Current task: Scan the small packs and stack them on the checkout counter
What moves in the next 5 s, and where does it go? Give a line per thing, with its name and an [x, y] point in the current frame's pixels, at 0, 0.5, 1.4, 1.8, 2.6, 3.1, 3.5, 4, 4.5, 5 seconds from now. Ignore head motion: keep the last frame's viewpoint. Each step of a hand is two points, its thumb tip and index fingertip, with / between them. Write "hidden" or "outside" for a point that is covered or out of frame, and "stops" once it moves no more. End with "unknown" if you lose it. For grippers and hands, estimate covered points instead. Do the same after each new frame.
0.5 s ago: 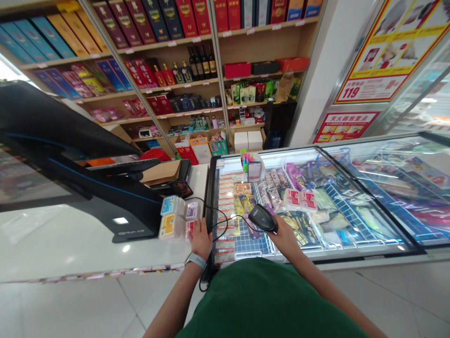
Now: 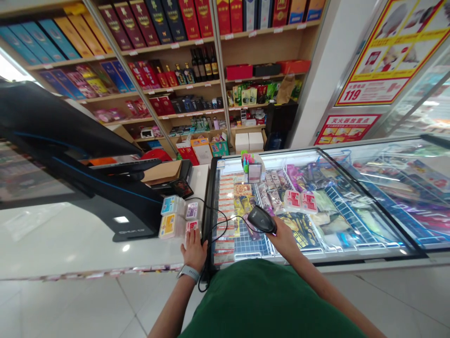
small red-label pack: [192, 227] [195, 229] [201, 233] [207, 224] [219, 218] [220, 209] [222, 200] [225, 197] stops

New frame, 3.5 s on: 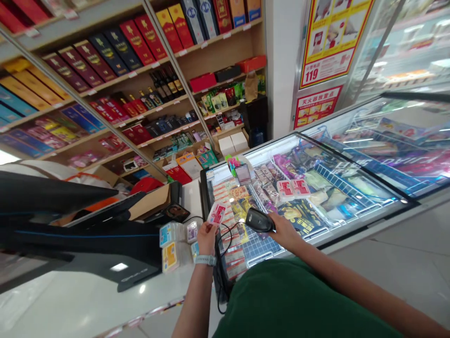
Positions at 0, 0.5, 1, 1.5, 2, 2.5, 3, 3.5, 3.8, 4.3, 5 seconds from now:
black handheld barcode scanner: [259, 221] [260, 220] [261, 220] [261, 220] [260, 220] [261, 220] [262, 220] [262, 219] [262, 219] [262, 218] [279, 216]
small red-label pack: [217, 213] [219, 209] [221, 208] [221, 209] [221, 210] [221, 209] [222, 207] [223, 208] [223, 208] [229, 206] [270, 194]
left hand: [217, 223]/[214, 224] [218, 220]/[215, 220] [221, 218]/[218, 218] [222, 219]/[219, 220] [221, 219]/[218, 221] [222, 219]/[218, 220] [223, 217]/[219, 218] [223, 217]/[219, 218] [224, 217]/[219, 217] [229, 215]/[225, 216] [270, 201]/[262, 198]
right hand: [271, 229]/[265, 223] [268, 229]/[264, 222] [269, 229]/[265, 222] [269, 229]/[265, 221] [270, 229]/[266, 221] [271, 229]/[266, 221] [271, 228]/[267, 221] [271, 227]/[267, 220] [271, 227]/[267, 221] [274, 228]/[268, 219] [286, 226]/[284, 218]

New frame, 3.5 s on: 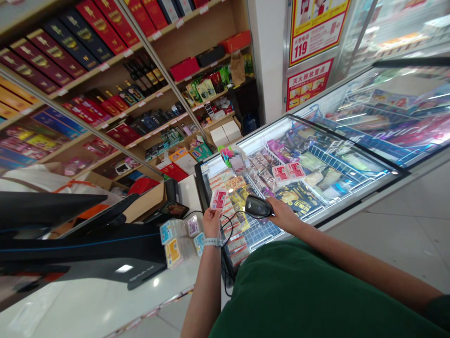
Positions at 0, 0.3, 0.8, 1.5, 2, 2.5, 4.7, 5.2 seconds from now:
black handheld barcode scanner: [259, 207] [258, 206] [259, 206] [274, 201] [289, 201] [291, 199] [276, 203] [264, 206]
small red-label pack: [219, 200] [219, 200] [224, 197] [264, 181] [287, 171] hidden [294, 169] [294, 169]
left hand: [220, 209]/[216, 210] [221, 209]/[217, 209] [226, 206]/[222, 208] [266, 188]/[257, 185] [289, 175]/[279, 172] unknown
right hand: [268, 213]/[264, 207] [268, 213]/[263, 207] [271, 213]/[264, 205] [282, 210]/[280, 203] [296, 210]/[294, 203] [297, 208]/[295, 200] [285, 212]/[280, 202] [272, 213]/[267, 203]

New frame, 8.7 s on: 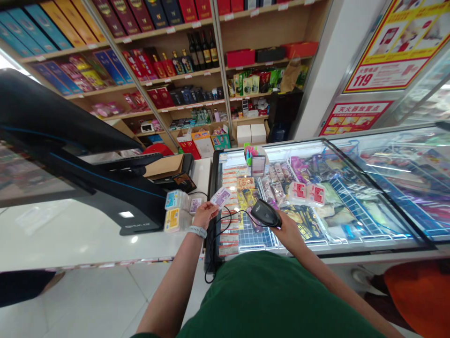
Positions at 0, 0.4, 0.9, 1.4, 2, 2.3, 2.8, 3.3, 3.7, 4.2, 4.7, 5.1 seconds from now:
left hand: [219, 206]/[215, 205] [221, 203]/[217, 201] [223, 202]/[218, 200] [223, 199]/[219, 196] stops

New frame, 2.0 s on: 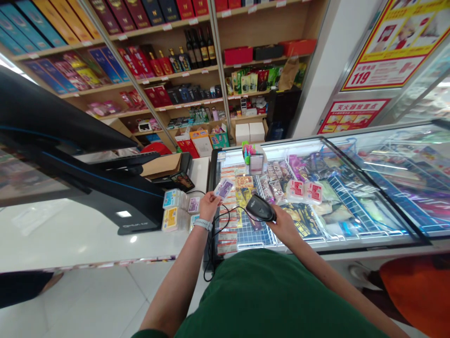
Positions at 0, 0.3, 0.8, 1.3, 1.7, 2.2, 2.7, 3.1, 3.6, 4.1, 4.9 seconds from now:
black handheld barcode scanner: [261, 208] [261, 209] [260, 209] [260, 210] [260, 210] [261, 210] [261, 209] [261, 209] [261, 209] [267, 210] [287, 219]
small purple-label pack: [224, 189] [223, 189] [222, 188] [221, 188] [220, 188] [220, 188] [221, 188] [221, 188] [222, 188] [236, 194] [276, 191]
left hand: [222, 197]/[218, 194] [222, 197]/[218, 195] [221, 197]/[216, 195] [220, 196]/[216, 194] [219, 196]/[215, 194] [219, 196]/[216, 194] [220, 197]/[216, 194] [220, 197]/[216, 194] [221, 197]/[217, 195] [234, 201]/[229, 198] [277, 198]/[272, 198]
right hand: [268, 219]/[265, 211] [268, 219]/[265, 210] [268, 220]/[265, 211] [268, 220]/[265, 212] [268, 220]/[266, 212] [269, 219]/[266, 211] [269, 220]/[267, 212] [270, 220]/[267, 211] [270, 220]/[267, 211] [273, 222]/[271, 211] [293, 231]/[291, 223]

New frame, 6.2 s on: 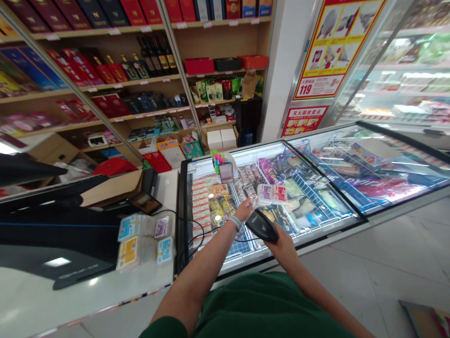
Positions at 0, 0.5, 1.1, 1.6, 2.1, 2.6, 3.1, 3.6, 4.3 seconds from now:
black handheld barcode scanner: [262, 226] [256, 226] [245, 226] [239, 225] [237, 223] [235, 223] [238, 221] [237, 223] [235, 224]
small blue-label pack: [165, 250] [165, 250] [165, 250] [165, 250] [165, 250] [169, 247] [171, 247] [174, 250] [175, 246]
left hand: [256, 206]/[254, 199] [239, 205]/[231, 191] [212, 231]/[205, 218] [191, 249]/[189, 234] [174, 260]/[167, 247] [171, 258]/[170, 247] [172, 257]/[163, 248] [173, 261]/[165, 246] [173, 255]/[170, 248]
right hand: [268, 239]/[265, 229] [263, 238]/[259, 227] [251, 236]/[249, 222] [246, 236]/[244, 225] [244, 234]/[242, 226] stops

